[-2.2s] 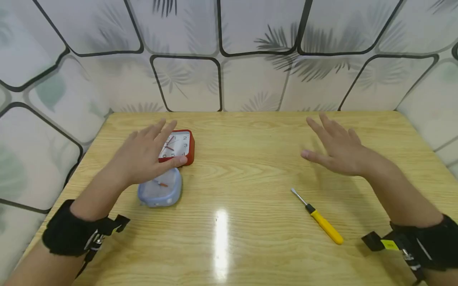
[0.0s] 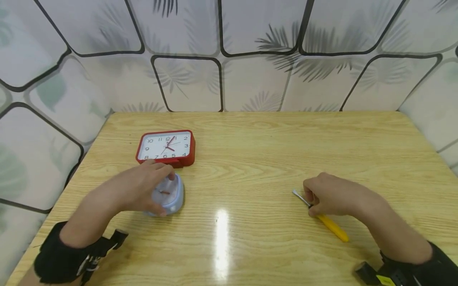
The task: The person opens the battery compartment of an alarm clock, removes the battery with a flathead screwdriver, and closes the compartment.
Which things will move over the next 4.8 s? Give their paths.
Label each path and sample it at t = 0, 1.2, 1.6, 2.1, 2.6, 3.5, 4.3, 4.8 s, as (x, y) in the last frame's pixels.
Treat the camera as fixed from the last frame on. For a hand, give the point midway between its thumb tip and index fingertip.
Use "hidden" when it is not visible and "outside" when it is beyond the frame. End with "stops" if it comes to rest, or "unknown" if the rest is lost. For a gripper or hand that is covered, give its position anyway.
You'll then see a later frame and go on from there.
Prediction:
light blue alarm clock: (167, 195) (176, 201) (178, 202) (179, 203) (186, 198) (195, 180) (215, 200) (226, 222)
yellow-handled flathead screwdriver: (323, 218) (330, 204) stops
left hand: (171, 199) (182, 201) (184, 200) (185, 202) (192, 196) (200, 178) (215, 198) (228, 215)
right hand: (309, 210) (315, 194) (317, 190) (317, 187) (316, 186) (296, 181) (270, 200) (252, 216)

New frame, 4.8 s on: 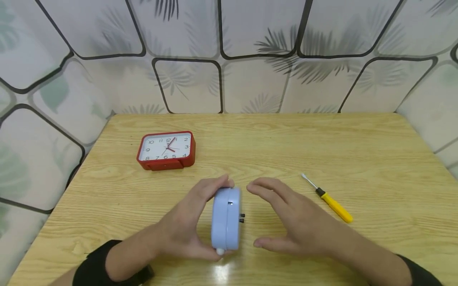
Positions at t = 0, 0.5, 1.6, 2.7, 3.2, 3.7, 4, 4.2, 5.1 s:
light blue alarm clock: (226, 219) (233, 238) (237, 243) (243, 228) (244, 224) (243, 227) (244, 223) (244, 221) (257, 205)
light blue battery cover: hidden (250, 260) (248, 267) (245, 248) (245, 239) (244, 239) (244, 235) (245, 234) (255, 214)
left hand: (228, 213) (233, 236) (235, 247) (238, 228) (240, 225) (237, 226) (238, 222) (237, 220) (234, 225)
right hand: (251, 214) (247, 223) (248, 234) (252, 224) (252, 222) (250, 226) (252, 224) (253, 221) (262, 208)

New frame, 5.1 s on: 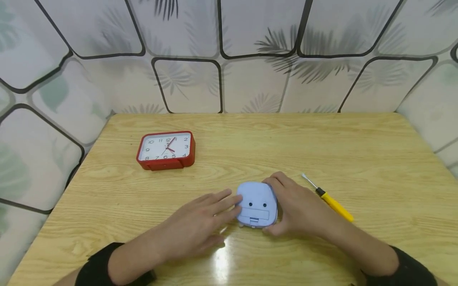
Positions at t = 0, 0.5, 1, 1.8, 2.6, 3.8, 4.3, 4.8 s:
right hand: (263, 208) (263, 205) (260, 220) (259, 223) (259, 222) (257, 218) (257, 215) (257, 215)

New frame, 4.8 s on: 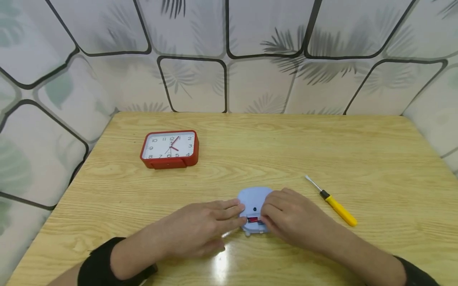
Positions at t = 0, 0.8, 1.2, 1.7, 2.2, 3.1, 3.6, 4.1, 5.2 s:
yellow-handled flathead screwdriver: (332, 202) (332, 202) (332, 202) (332, 202) (332, 202) (332, 202) (330, 200) (320, 187) (291, 180)
light blue battery cover: (255, 215) (265, 200) (274, 187) (280, 191) (285, 194) (291, 201) stops
right hand: (261, 216) (270, 201) (281, 188) (291, 193) (292, 200) (322, 191) (324, 197) (318, 186) (285, 182)

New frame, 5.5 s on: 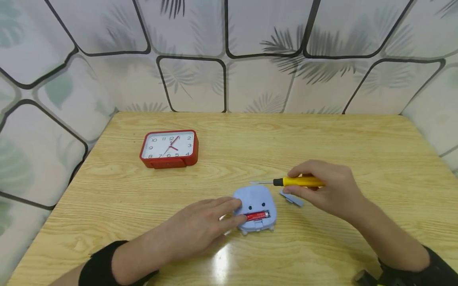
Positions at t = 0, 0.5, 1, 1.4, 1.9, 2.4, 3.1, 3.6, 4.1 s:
yellow-handled flathead screwdriver: (289, 182) (290, 186) (293, 190) (288, 193) (289, 193) (292, 188) (294, 189) (290, 199) (301, 203)
right hand: (289, 185) (289, 186) (290, 181) (283, 191) (283, 190) (293, 186) (292, 186) (284, 201) (301, 213)

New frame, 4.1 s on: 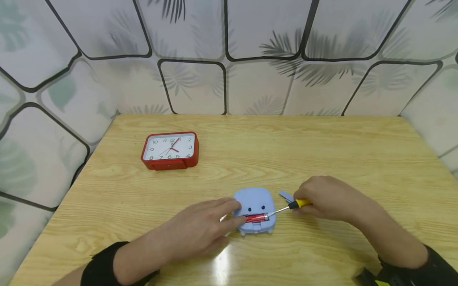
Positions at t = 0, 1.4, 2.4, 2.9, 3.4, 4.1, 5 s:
yellow-handled flathead screwdriver: (300, 203) (289, 208) (288, 206) (292, 209) (283, 205) (277, 210) (292, 184)
right hand: (300, 213) (286, 212) (281, 212) (284, 215) (275, 210) (271, 213) (282, 182)

